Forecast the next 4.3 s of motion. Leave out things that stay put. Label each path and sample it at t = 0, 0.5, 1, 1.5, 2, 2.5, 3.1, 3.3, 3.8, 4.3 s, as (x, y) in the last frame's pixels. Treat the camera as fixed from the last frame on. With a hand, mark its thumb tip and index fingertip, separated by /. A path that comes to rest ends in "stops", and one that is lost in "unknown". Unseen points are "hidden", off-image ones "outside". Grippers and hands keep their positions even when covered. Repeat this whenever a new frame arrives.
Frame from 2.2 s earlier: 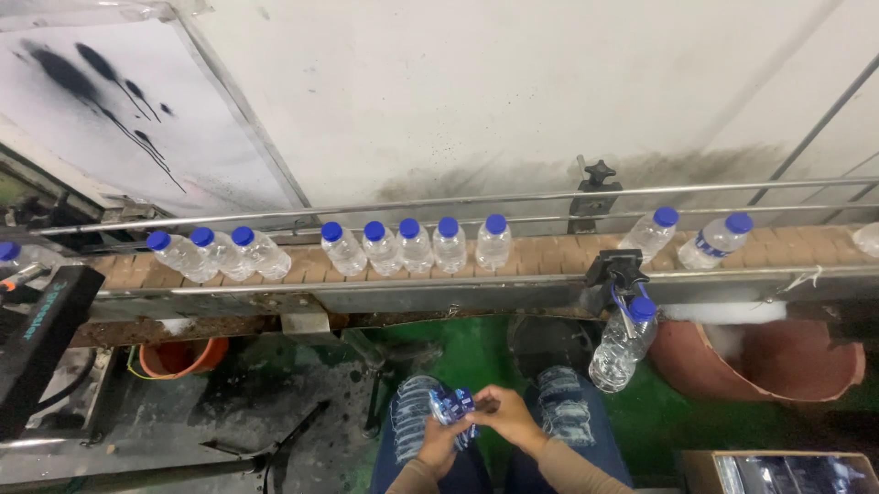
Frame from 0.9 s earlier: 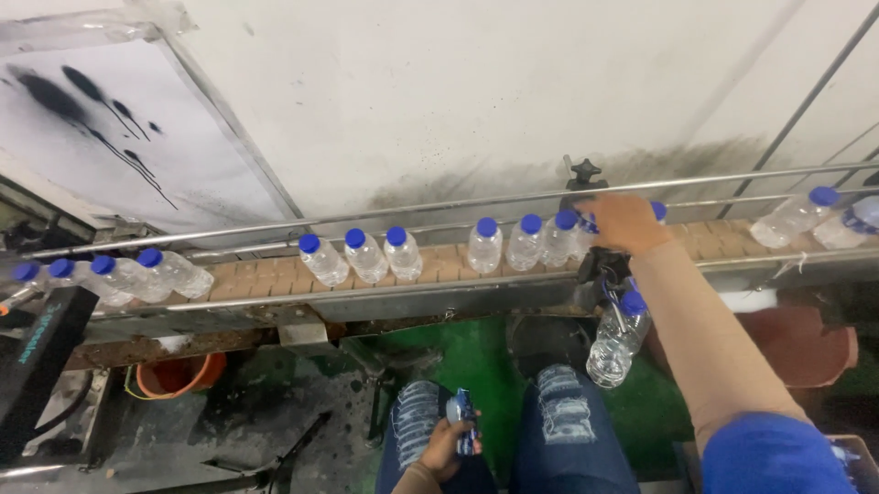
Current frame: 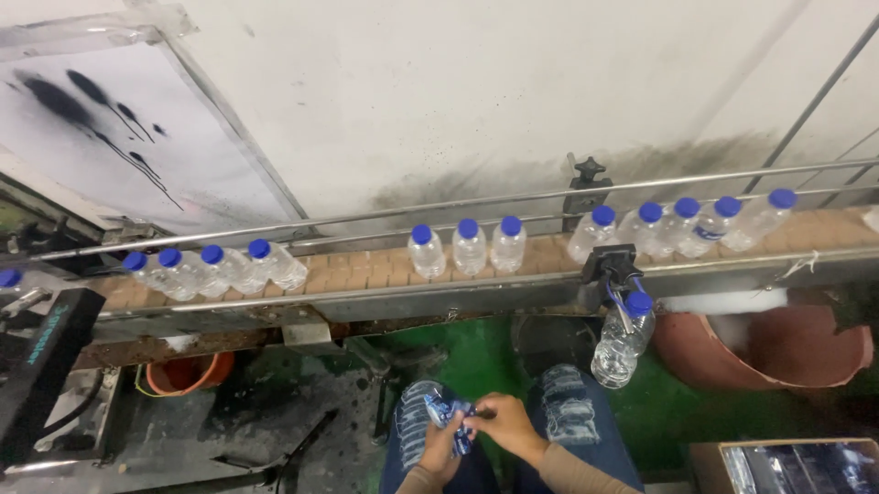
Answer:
blue label sleeve: hidden (538, 231) (570, 229) (651, 235) (651, 235) (651, 235) (651, 235) hidden hidden hidden
blue label sleeve: hidden hidden hidden hidden hidden (526, 220) (581, 231) (609, 234) (685, 240) (740, 230)
left hand: (462, 412)/(465, 407) (463, 418)/(472, 407) (475, 421)/(484, 423) (455, 406)/(457, 402) (449, 403)/(454, 402) (462, 415)/(473, 403) (476, 418)/(473, 412) stops
right hand: (462, 422)/(471, 426) (532, 234)/(533, 234) (581, 246)/(572, 213) (459, 417)/(460, 399) (442, 409)/(446, 411) (514, 226)/(521, 227) (577, 243)/(594, 236) (600, 237)/(622, 224) (674, 237)/(686, 221) (725, 234)/(736, 226)

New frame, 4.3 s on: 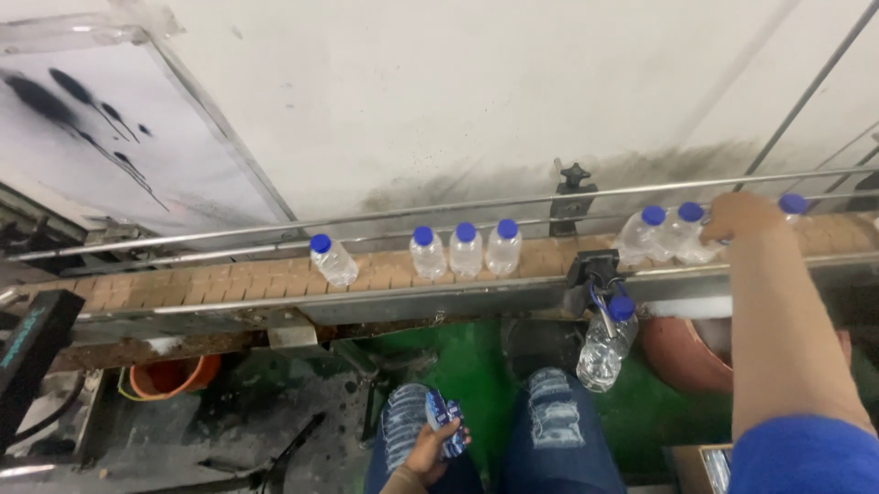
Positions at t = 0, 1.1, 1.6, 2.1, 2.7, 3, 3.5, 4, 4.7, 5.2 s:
blue label sleeve: hidden hidden (510, 232) (559, 252) (645, 252) (645, 252) (645, 252) hidden hidden hidden
blue label sleeve: hidden hidden hidden hidden hidden (480, 397) (477, 426) (480, 416) (480, 413) (401, 305)
left hand: (460, 421)/(458, 415) (448, 409)/(450, 406) (464, 425)/(475, 415) (472, 426)/(473, 419) (463, 414)/(465, 414) (467, 416)/(472, 420) (465, 415)/(472, 415) (472, 425)/(479, 420) stops
right hand: (708, 241)/(718, 234) (452, 421)/(456, 420) (516, 236)/(522, 227) (552, 266)/(554, 200) (465, 427)/(470, 431) (502, 376)/(496, 376) (483, 403)/(481, 404) (485, 409)/(480, 401) (482, 402)/(482, 396) (425, 299)/(423, 284)

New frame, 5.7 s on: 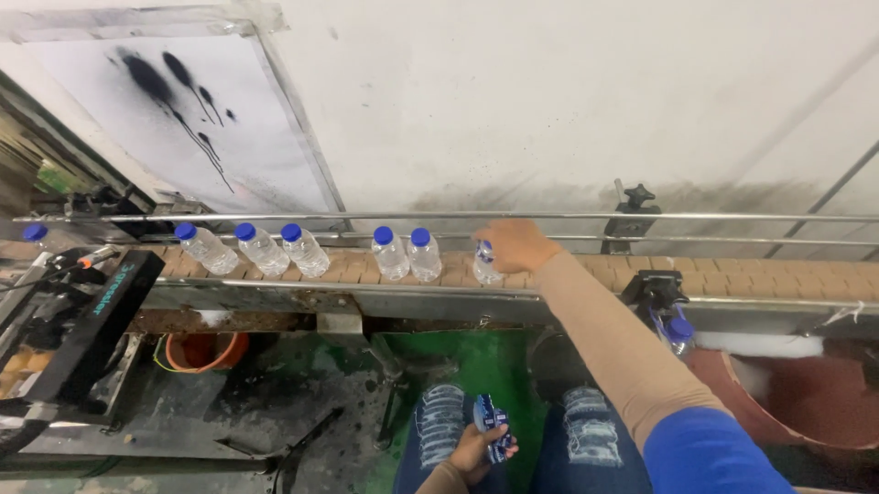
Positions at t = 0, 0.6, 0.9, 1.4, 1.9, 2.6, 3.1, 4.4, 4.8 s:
stack of blue label sleeves: (492, 425) (472, 420) (469, 423) (482, 422) (473, 424) (475, 424) (480, 425) stops
blue label sleeve: (485, 252) (582, 268) (582, 268) (582, 268) (582, 268) (582, 268) (582, 268) hidden hidden
blue label sleeve: hidden hidden (489, 400) (549, 250) (749, 257) (749, 257) (749, 257) hidden hidden
blue label sleeve: hidden hidden hidden hidden hidden (563, 236) (602, 263) (782, 258) (782, 258)
blue label sleeve: hidden hidden hidden hidden hidden hidden hidden (514, 251) (660, 253)
left hand: (507, 426)/(506, 423) (485, 412)/(485, 409) (477, 410)/(484, 409) (492, 427)/(497, 425) (490, 418)/(483, 410) (481, 425)/(488, 411) (494, 422)/(490, 414) (495, 423)/(496, 419) (497, 425)/(491, 410)
right hand: (495, 258)/(473, 239) (481, 414)/(486, 383) (487, 393)/(487, 396) (546, 259)/(525, 237) (497, 357)/(499, 326) (542, 244)/(545, 241) (590, 279)/(582, 225) (519, 259)/(509, 246) (508, 319)/(503, 320)

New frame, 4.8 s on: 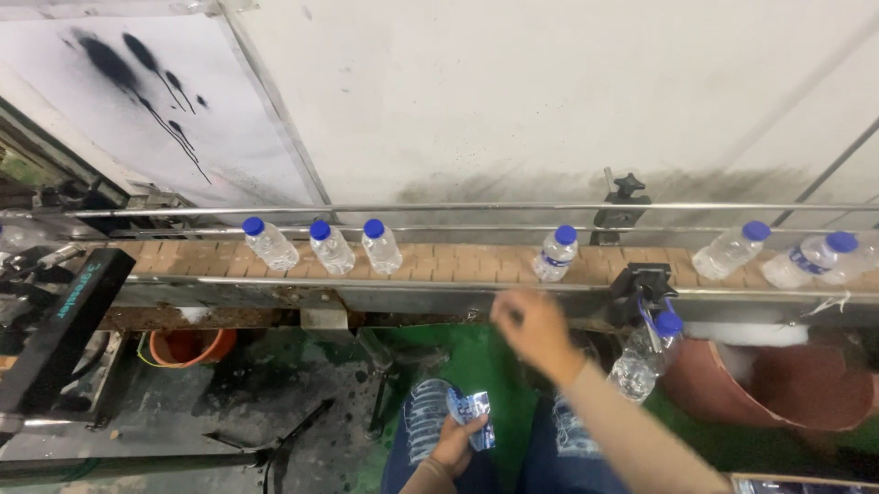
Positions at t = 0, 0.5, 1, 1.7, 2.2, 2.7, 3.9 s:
blue label sleeve: hidden hidden (476, 382) (520, 252) (590, 263) stops
right hand: (496, 313)/(491, 313) (476, 416)/(475, 401) (480, 371)/(477, 374) (532, 254)/(516, 252) (513, 316)/(510, 305) (483, 423)/(485, 412) (443, 233)/(440, 233)

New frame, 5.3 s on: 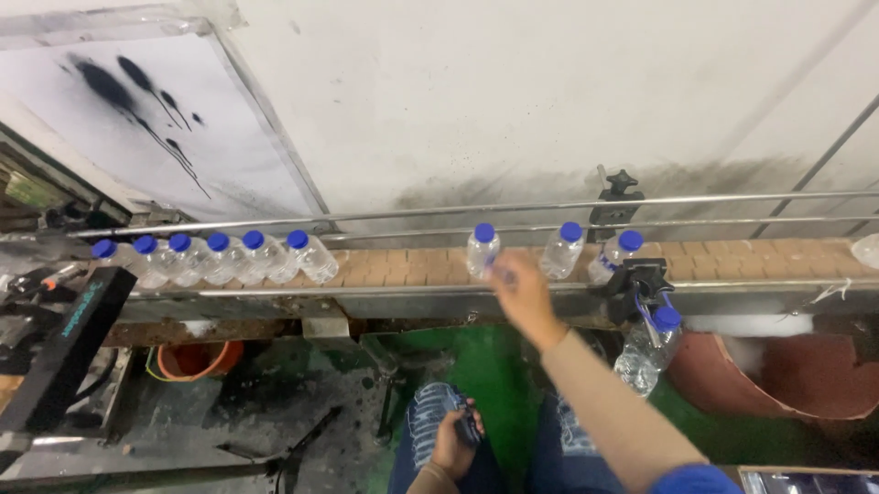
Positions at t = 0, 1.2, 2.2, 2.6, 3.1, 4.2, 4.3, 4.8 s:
blue label sleeve: (494, 268) (786, 251) (786, 251) (786, 251) (786, 251) hidden hidden hidden
blue label sleeve: hidden hidden (507, 256) (799, 243) stops
blue label sleeve: hidden hidden hidden hidden (501, 299) (650, 250) stops
left hand: (465, 411)/(472, 402) (465, 398)/(472, 395) (484, 414)/(484, 409) (481, 410)/(476, 405) (471, 406)/(476, 401) (476, 407)/(475, 405) (471, 405)/(472, 401) (473, 415)/(481, 403)
right hand: (488, 271)/(488, 265) (472, 411)/(479, 410) (515, 264)/(513, 256) (477, 376)/(478, 344) (501, 295)/(503, 307) (473, 415)/(477, 405) (472, 412)/(474, 413) (473, 246)/(474, 242)

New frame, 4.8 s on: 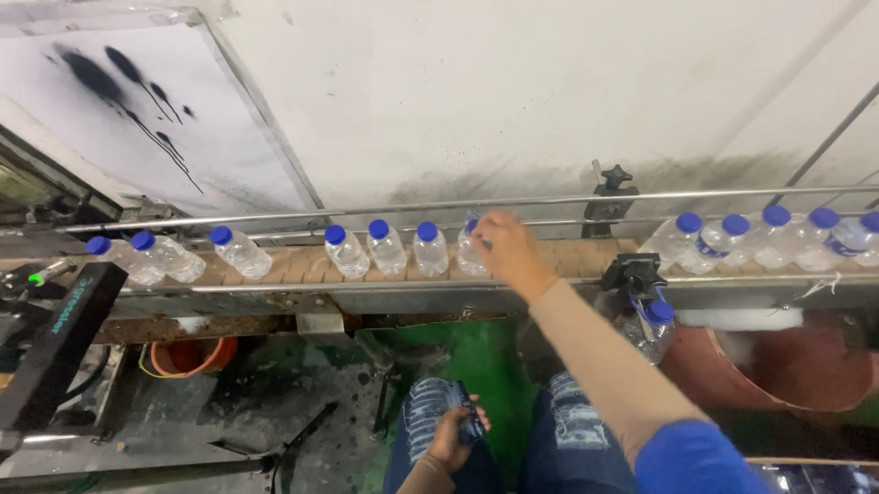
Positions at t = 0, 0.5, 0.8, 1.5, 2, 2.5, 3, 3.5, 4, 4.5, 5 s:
blue label sleeve: (477, 231) (528, 249) (707, 247) (707, 247) (707, 247) (707, 247) (707, 247) hidden hidden hidden hidden
blue label sleeve: hidden hidden hidden (532, 230) (573, 248) (678, 249) (678, 249) (678, 249) (678, 249) (678, 249) hidden
blue label sleeve: hidden hidden hidden hidden hidden hidden (515, 229) (553, 244) (743, 247) stops
right hand: (470, 241)/(471, 238) (534, 256)/(509, 225) (475, 363)/(476, 327) (518, 242)/(520, 241) (564, 268)/(558, 223) (473, 406)/(475, 406) (501, 240)/(506, 241) (554, 246)/(551, 235) (522, 317)/(516, 301) (478, 417)/(484, 404) (489, 414)/(493, 416)

